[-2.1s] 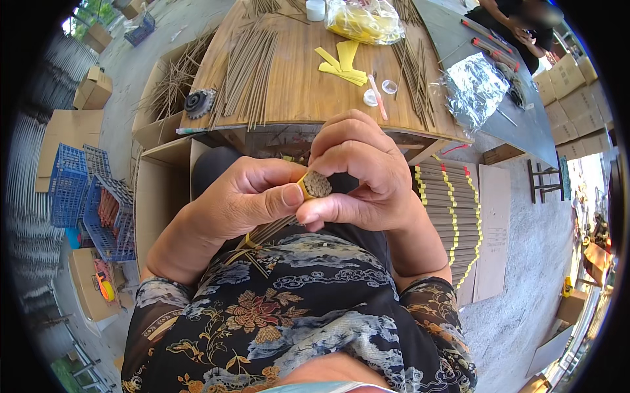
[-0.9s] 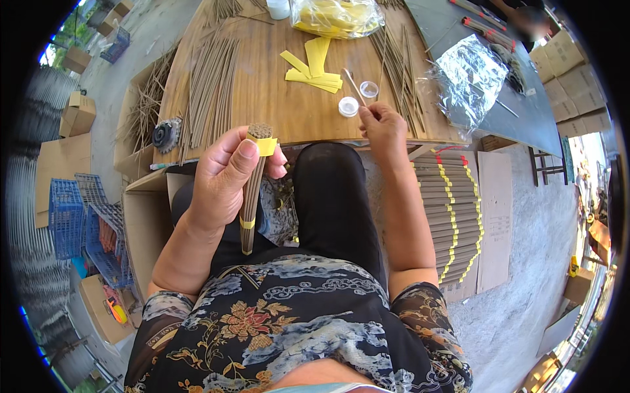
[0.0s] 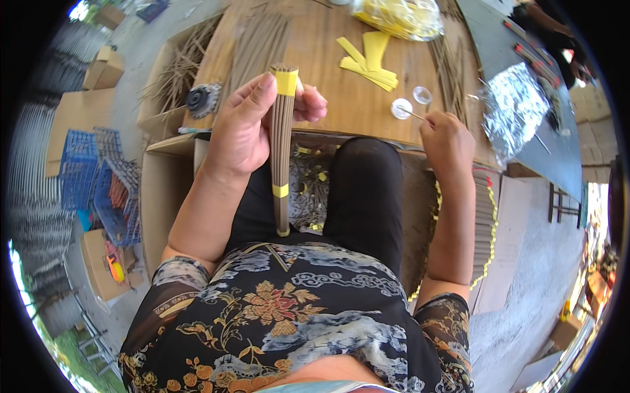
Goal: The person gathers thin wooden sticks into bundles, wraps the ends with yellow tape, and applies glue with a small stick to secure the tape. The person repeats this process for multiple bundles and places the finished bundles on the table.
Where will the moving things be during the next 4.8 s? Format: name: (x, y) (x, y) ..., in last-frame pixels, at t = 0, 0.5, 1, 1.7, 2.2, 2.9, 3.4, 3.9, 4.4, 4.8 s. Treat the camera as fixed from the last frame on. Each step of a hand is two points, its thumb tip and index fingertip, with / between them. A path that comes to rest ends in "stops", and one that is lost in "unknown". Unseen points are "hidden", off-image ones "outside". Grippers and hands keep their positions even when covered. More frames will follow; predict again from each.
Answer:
stick bundle with yellow tape bands: (282, 157) (258, 161) (269, 186) (247, 232) (241, 238) (237, 240) stops
small flat glue applicator stick: (413, 114) (421, 115) (411, 131) (293, 166) (276, 183) (266, 195) (269, 195) (274, 198) (283, 185) (283, 182)
left hand: (264, 75)/(301, 88) (219, 78)/(262, 82) (243, 95)/(284, 88) (212, 129)/(260, 133) (196, 141)/(251, 141) (198, 146)/(243, 152) (195, 150)/(242, 148) (181, 142)/(242, 140) (187, 146)/(249, 143) (184, 145)/(253, 141)
right hand: (429, 121)/(432, 128) (439, 130)/(438, 130) (429, 154)/(421, 145) (342, 189)/(338, 166) (339, 199)/(327, 176) (330, 218)/(329, 200) (333, 213)/(325, 204) (336, 223)/(335, 207) (347, 213)/(337, 196) (344, 210)/(334, 193)

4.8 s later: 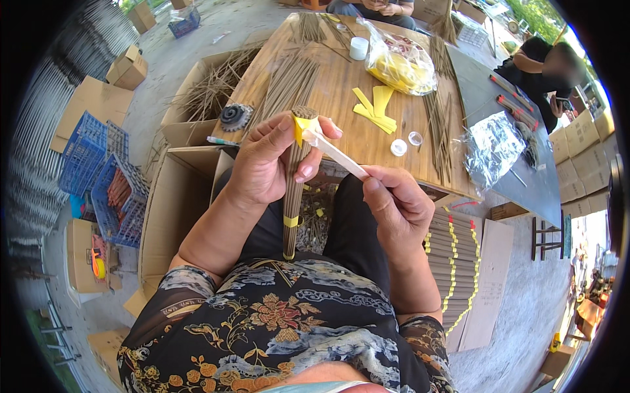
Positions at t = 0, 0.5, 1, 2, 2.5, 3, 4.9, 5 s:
stick bundle with yellow tape bands: (292, 189) (298, 187) (318, 167) (312, 214) (300, 224) (301, 212) (281, 193) (276, 176)
small flat glue applicator stick: (336, 154) (359, 148) (401, 139) (403, 148) stops
left hand: (279, 113)/(323, 125) (287, 115)/(325, 127) (325, 113)/(342, 116) (326, 154)/(356, 156) (314, 156)/(343, 176) (324, 147)/(349, 156) (273, 113)/(329, 117) (248, 90)/(299, 89)
right hand: (368, 184)/(363, 172) (382, 182)/(381, 167) (404, 155)/(405, 153) (332, 182)/(341, 145) (337, 194)/(331, 154) (332, 163)/(328, 142) (347, 176)/(336, 111) (312, 206)/(298, 151)

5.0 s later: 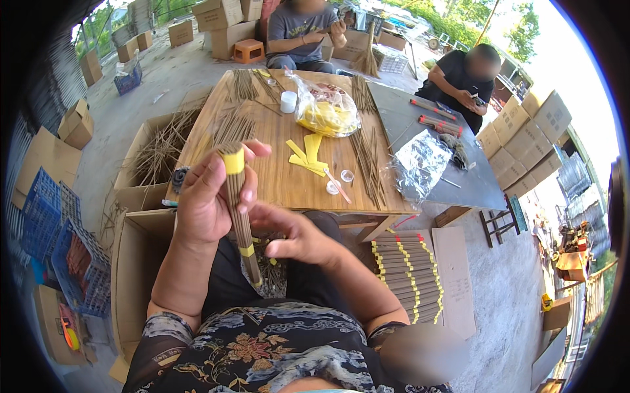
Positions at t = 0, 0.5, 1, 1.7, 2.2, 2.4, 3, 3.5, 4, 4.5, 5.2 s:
stick bundle with yellow tape bands: (241, 224) (228, 219) (229, 227) (393, 199) (392, 310) (397, 305) (402, 308) hidden hidden hidden hidden
left hand: (212, 159)/(249, 155) (189, 164)/(205, 167) (181, 160)/(189, 169) (295, 179)/(293, 147) (338, 184)/(336, 172) (333, 181)/(329, 170) (307, 179)/(305, 175) (254, 174)/(253, 187) (150, 213)/(156, 223) (178, 301)/(181, 303) (183, 302)/(181, 304)
right hand: (269, 247)/(249, 205) (247, 254)/(248, 240) (252, 256)/(261, 238) (372, 242)/(377, 239) (407, 299)/(403, 303) (410, 295)/(408, 300) (411, 293)/(411, 294) (404, 253)/(396, 262) (322, 217)/(319, 220) (329, 212)/(331, 216) (323, 212)/(329, 217)

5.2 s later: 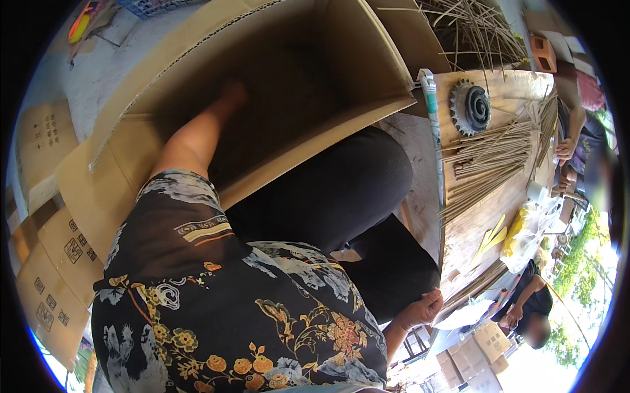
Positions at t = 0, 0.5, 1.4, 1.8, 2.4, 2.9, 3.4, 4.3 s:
bunch of loose thin brown sticks: hidden hidden (254, 78) (253, 85) (262, 87) (489, 330) (493, 247) (497, 222)
left hand: (246, 94)/(241, 90) (244, 95)/(241, 86) (243, 91)/(241, 87) (251, 103)/(259, 93) (265, 116)/(269, 98) (572, 330)/(570, 309) (572, 217)/(569, 212) (528, 191)/(526, 191)
right hand: (439, 292)/(433, 290) (439, 289)/(433, 291) (438, 288)/(432, 287) (437, 288)/(432, 285) (436, 286)/(431, 283) (479, 313)/(470, 282) (434, 317)/(421, 315) (498, 240)/(512, 238)

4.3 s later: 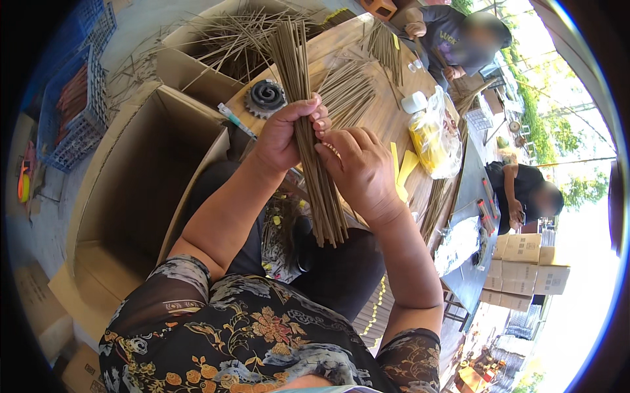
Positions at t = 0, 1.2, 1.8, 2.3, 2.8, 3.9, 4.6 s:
bunch of loose thin brown sticks: (309, 142) (310, 134) (300, 131) (337, 160) (326, 166) (331, 176) (331, 172)
left hand: (312, 101)/(314, 102) (323, 116)/(326, 111) (316, 109)/(316, 107) (339, 131)/(349, 138) (330, 140)/(352, 134) (320, 152)/(359, 142) (325, 151)/(333, 151)
right hand: (324, 152)/(331, 139) (384, 93)/(390, 99) (322, 127)/(332, 117) (322, 213)/(317, 194) (332, 210)/(315, 197) (344, 221)/(328, 198) (332, 222)/(330, 201)

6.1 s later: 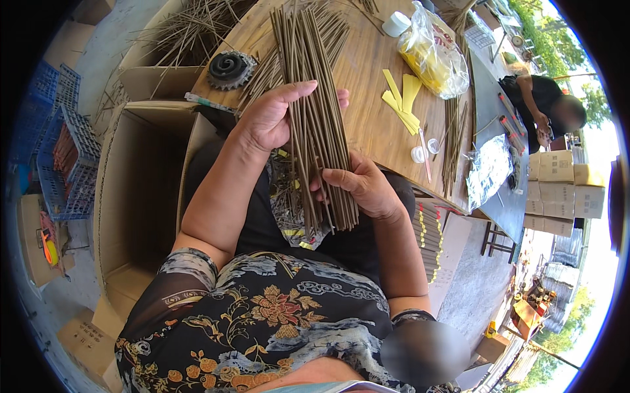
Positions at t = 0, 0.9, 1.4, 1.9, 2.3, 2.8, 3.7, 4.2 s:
bunch of loose thin brown sticks: (314, 120) (335, 135) (340, 135) (322, 126) (313, 124) (316, 120) (312, 121) (302, 102)
left hand: (313, 85)/(338, 92) (336, 109)/(362, 99) (335, 124)/(370, 112) (321, 110)/(343, 75) (310, 99)/(324, 67) (313, 101)/(328, 72) (315, 95)/(326, 76) (325, 78)/(324, 56)
right hand: (329, 173)/(322, 168) (350, 174)/(331, 165) (354, 180)/(334, 172) (333, 167)/(321, 161) (325, 153)/(338, 132) (328, 137)/(333, 135) outside (302, 167)/(307, 145)

